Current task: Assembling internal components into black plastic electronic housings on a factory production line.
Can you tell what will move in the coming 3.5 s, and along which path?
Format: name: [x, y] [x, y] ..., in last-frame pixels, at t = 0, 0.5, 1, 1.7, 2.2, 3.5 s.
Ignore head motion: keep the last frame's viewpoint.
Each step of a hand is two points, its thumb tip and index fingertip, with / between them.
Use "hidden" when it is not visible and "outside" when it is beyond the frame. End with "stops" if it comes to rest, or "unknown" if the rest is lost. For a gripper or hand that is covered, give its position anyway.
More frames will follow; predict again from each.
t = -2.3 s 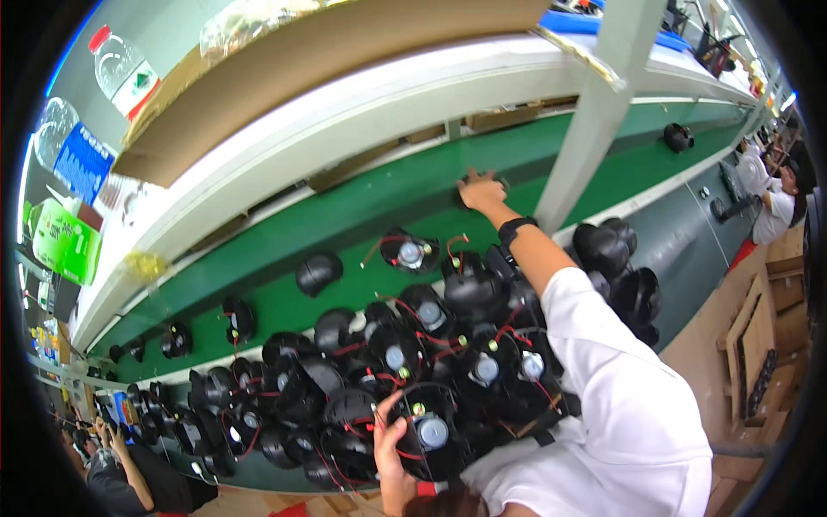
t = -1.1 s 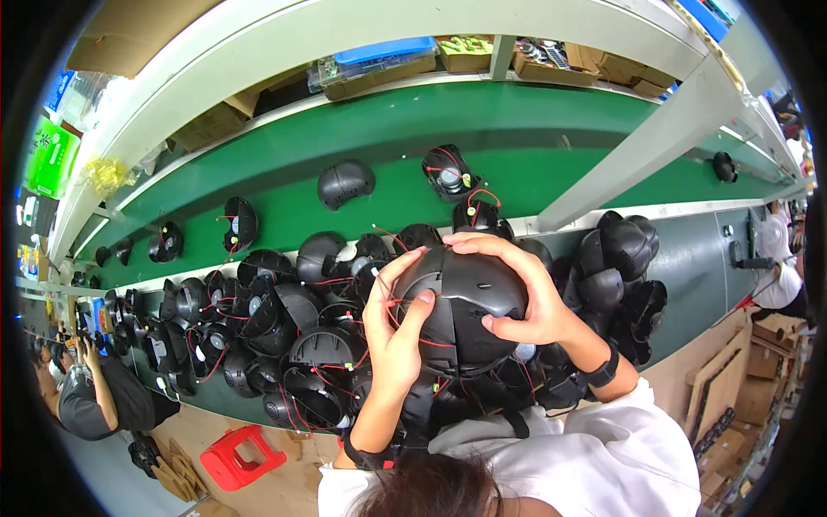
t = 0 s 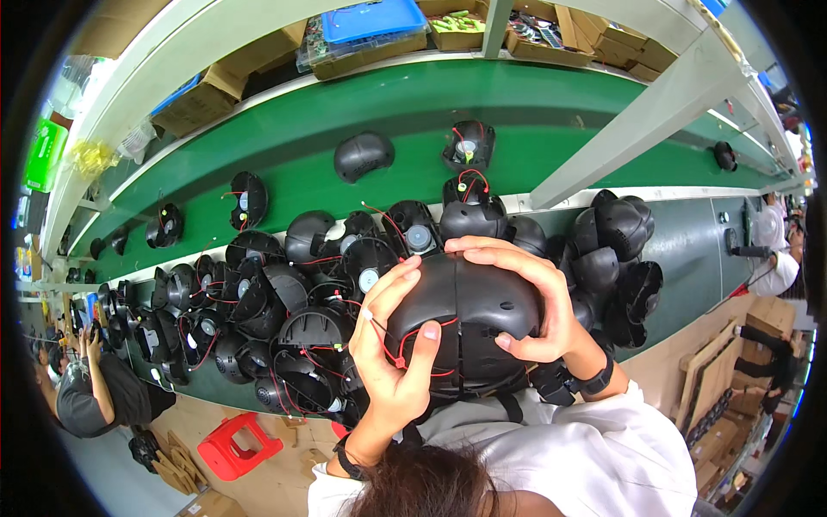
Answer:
black housing shell with speaker and red wires: [424, 326] [433, 327] [445, 333] [455, 316] [484, 300] [332, 373]
black curved housing cover: [499, 317] [500, 321] [497, 320] [519, 320] [546, 302] [367, 378]
black housing shell with speaker and red wires: [469, 146] [469, 146] [469, 146] [469, 146] [469, 146] [548, 147]
left hand: [435, 321]/[415, 272] [442, 327]/[427, 281] [445, 314]/[434, 271] [360, 249]/[402, 226] [538, 372]/[467, 227] [357, 453]/[334, 348]
right hand: [502, 339]/[467, 259] [504, 343]/[466, 263] [528, 306]/[468, 252] [549, 260]/[482, 241] [597, 261]/[521, 214] [570, 142]/[568, 127]

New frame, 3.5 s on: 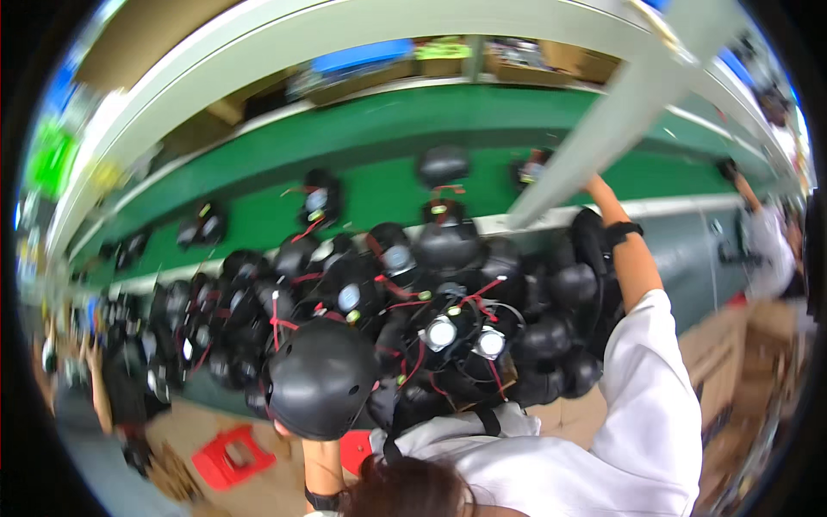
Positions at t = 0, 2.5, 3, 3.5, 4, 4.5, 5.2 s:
black housing shell with speaker and red wires: [314, 377] hidden hidden hidden [274, 443] [264, 408] [272, 417]
black curved housing cover: [346, 384] hidden hidden hidden [288, 438] [279, 400] [292, 414]
black curved housing cover: [442, 165] [550, 290] hidden hidden hidden hidden hidden
black housing shell with speaker and red wires: [319, 198] [319, 198] [413, 180] [318, 249] [239, 288] [248, 271] [248, 271]
black housing shell with speaker and red wires: [211, 224] [211, 224] [211, 224] [211, 224] [211, 224] [263, 220] [294, 223]
right hand: [556, 165]/[554, 151] [534, 286]/[576, 267] [432, 168]/[450, 143] [354, 208]/[363, 187] [248, 320]/[251, 278] [314, 214]/[313, 186] [328, 214]/[339, 212]

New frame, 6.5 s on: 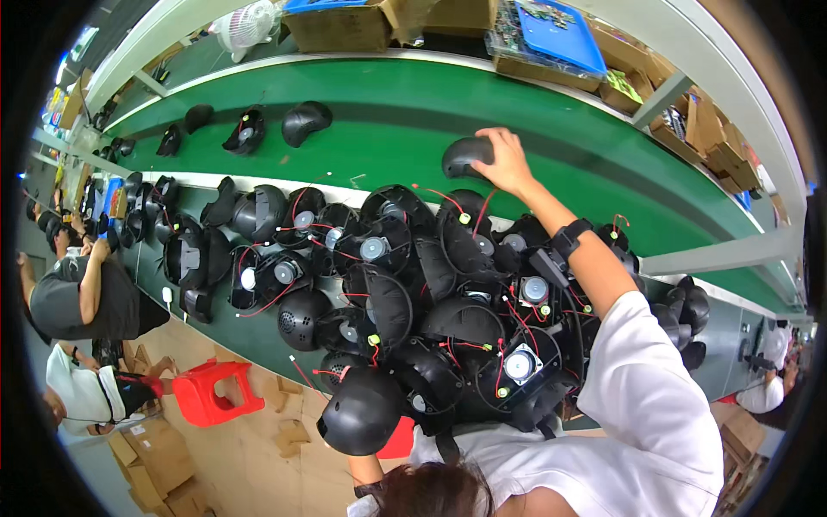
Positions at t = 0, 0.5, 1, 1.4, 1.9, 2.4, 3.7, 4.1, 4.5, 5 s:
black housing shell with speaker and red wires: [354, 410] [364, 408] [320, 449] [319, 467] [351, 487] [300, 421] [290, 390] [259, 340] stops
black curved housing cover: [381, 416] [388, 410] [345, 458] [355, 487] [386, 501] [325, 434] [312, 407] [277, 355] [272, 344] [273, 341]
black curved housing cover: [468, 158] [535, 147] [688, 338] [708, 386] [656, 374] [663, 394] hidden hidden hidden hidden
black housing shell with silver speaker: [426, 405] [426, 405] [426, 405] [426, 405] [426, 405] [426, 405] [451, 404] [467, 404] [461, 406] hidden
left hand: [351, 376]/[345, 340] [314, 443]/[301, 400] [312, 480]/[310, 441] [319, 511]/[316, 464] outside/[332, 479] [298, 470]/[283, 412] [283, 430]/[270, 373] [282, 362]/[232, 336] [290, 351]/[234, 343] [288, 357]/[231, 343]
right hand: [474, 166]/[478, 133] [543, 148]/[557, 129] [693, 316]/[700, 278] [704, 362]/[722, 347] [671, 355]/[677, 348] [670, 383]/[683, 379] [473, 428]/[479, 419] [492, 426]/[495, 407] [479, 423]/[492, 401] [371, 231]/[365, 181]

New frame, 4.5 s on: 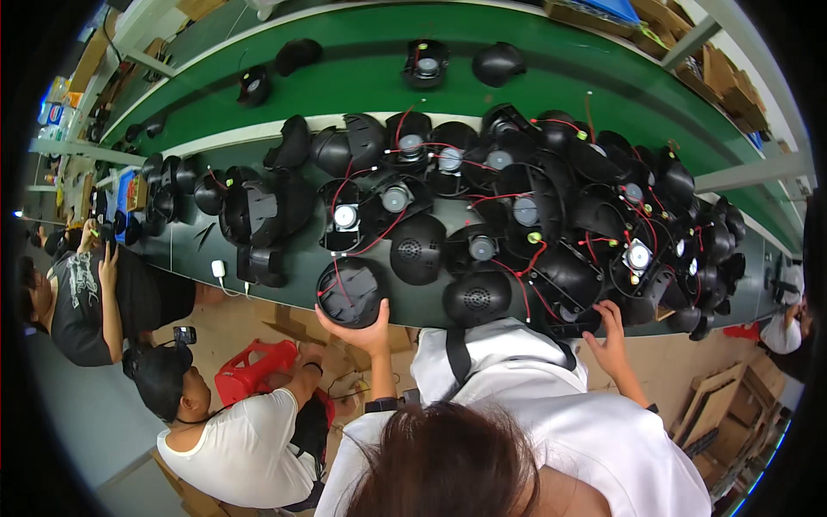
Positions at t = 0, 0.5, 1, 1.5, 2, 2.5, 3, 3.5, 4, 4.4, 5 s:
black housing shell with speaker and red wires: [344, 292] [344, 291] [347, 269] stops
black curved housing cover: [368, 295] [370, 297] [400, 298] [439, 298] [489, 298] stops
black curved housing cover: [499, 63] [499, 63] [523, 77] [541, 77] [542, 73] [524, 82] [525, 88] [524, 76] [522, 82] [474, 71] [458, 60]
black housing shell with speaker and red wires: [425, 63] [425, 63] [425, 63] [460, 70] [450, 143] [449, 191] stops
black housing shell with speaker and red wires: [253, 85] [253, 85] [253, 85] [253, 85] [253, 85] [253, 85] [308, 77] [353, 118] [359, 190] stops
black curved housing cover: [298, 56] [298, 56] [298, 56] [298, 56] [298, 56] [298, 56] [298, 56] [298, 56] [298, 56] [405, 42] [338, 46]
left hand: [384, 300]/[316, 306] [382, 308]/[312, 307] [406, 136]/[393, 101] [457, 103]/[449, 87] [451, 183]/[435, 175] [403, 188]/[396, 145] [325, 108]/[311, 96] [334, 172]/[326, 162] [310, 169]/[299, 133] [407, 65]/[387, 22] [340, 72]/[311, 48]
right hand: [586, 334]/[597, 308] [568, 117]/[538, 79] [515, 71]/[524, 58] [540, 64]/[536, 57] [551, 69]/[543, 56] [530, 78]/[522, 67] [520, 89]/[516, 82] [525, 84]/[519, 59] [521, 79]/[524, 51] [488, 84]/[472, 49] [461, 45]/[459, 26]

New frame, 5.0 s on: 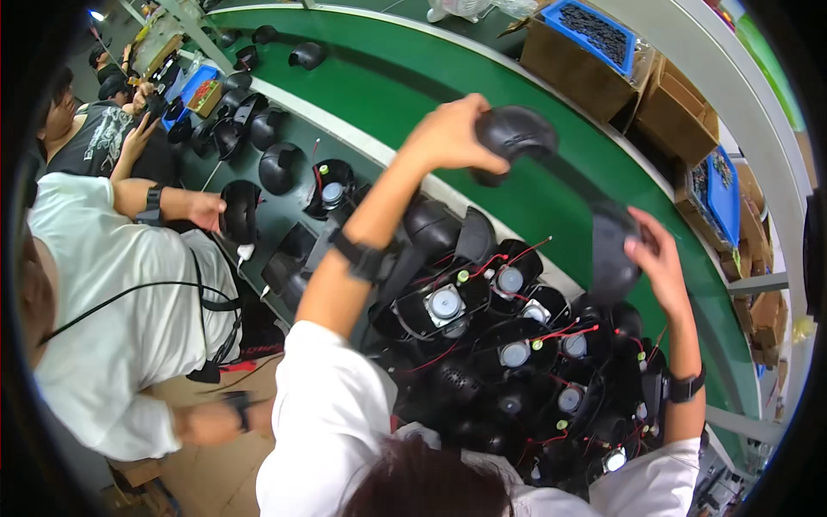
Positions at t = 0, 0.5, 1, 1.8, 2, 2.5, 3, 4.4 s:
black housing shell with speaker and red wires: [393, 363] [393, 363] [393, 363] [393, 363] [393, 363] [393, 363] [393, 363] [480, 395]
black curved housing cover: [614, 252] [459, 200] [442, 217] [643, 494] [580, 516] [532, 495] outside [545, 497]
black curved housing cover: [514, 137] [389, 252] hidden hidden hidden hidden hidden hidden
left hand: [502, 168]/[483, 112] [420, 260]/[399, 215] [339, 386]/[337, 381] [448, 448]/[432, 431] [459, 465]/[458, 451] [355, 386]/[356, 380] [389, 406]/[391, 394] [464, 410]/[492, 412]
right hand: [627, 243]/[629, 208] [444, 170]/[480, 157] [424, 188]/[455, 161] [651, 509]/[669, 465] outside/[605, 489] [552, 494]/[538, 473] outside/[530, 504] [546, 501]/[564, 483]

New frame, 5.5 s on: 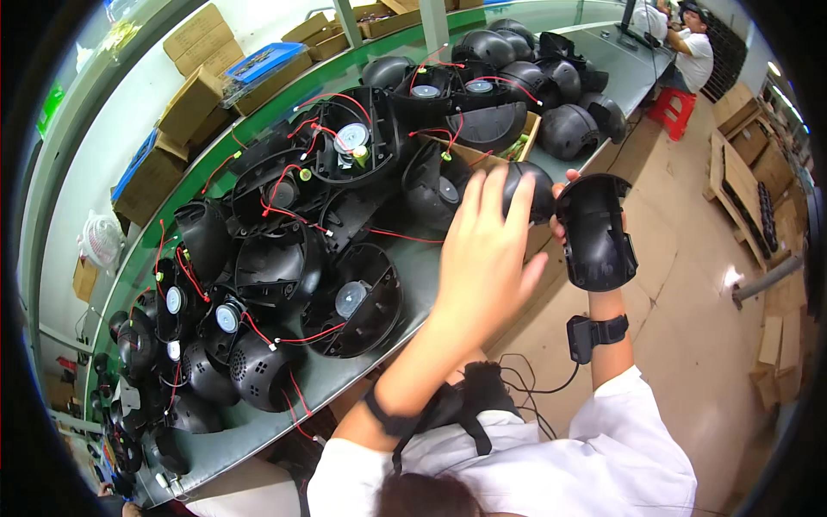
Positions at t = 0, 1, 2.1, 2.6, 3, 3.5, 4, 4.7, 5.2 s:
black curved housing cover: [596, 233] [543, 230] [517, 209] [486, 355] [246, 423] [201, 361] stops
round black assembled housing: [525, 193] [263, 250] [256, 265] stops
black housing shell with speaker and red wires: [437, 185] [437, 185] [385, 142] [290, 494] [251, 494] [237, 477] [264, 443] [237, 440] [213, 431]
black curved housing cover: [191, 414] [191, 414] [191, 414] [191, 414] [191, 414] [191, 414] [191, 414] [183, 422] [169, 428]
left hand: [536, 252]/[529, 178] [258, 288]/[213, 212] [391, 154]/[341, 149] [208, 490]/[263, 437] [202, 485]/[218, 468] [192, 463]/[211, 445] [226, 414]/[226, 410] [183, 421]/[170, 408] [175, 430]/[151, 423]
right hand: [626, 212]/[565, 176] [575, 216]/[530, 158] [537, 224]/[513, 175] [507, 388]/[455, 298] [276, 440]/[203, 406] [211, 368]/[173, 366] [273, 462]/[285, 456] [241, 449]/[250, 450] [217, 434]/[226, 436]

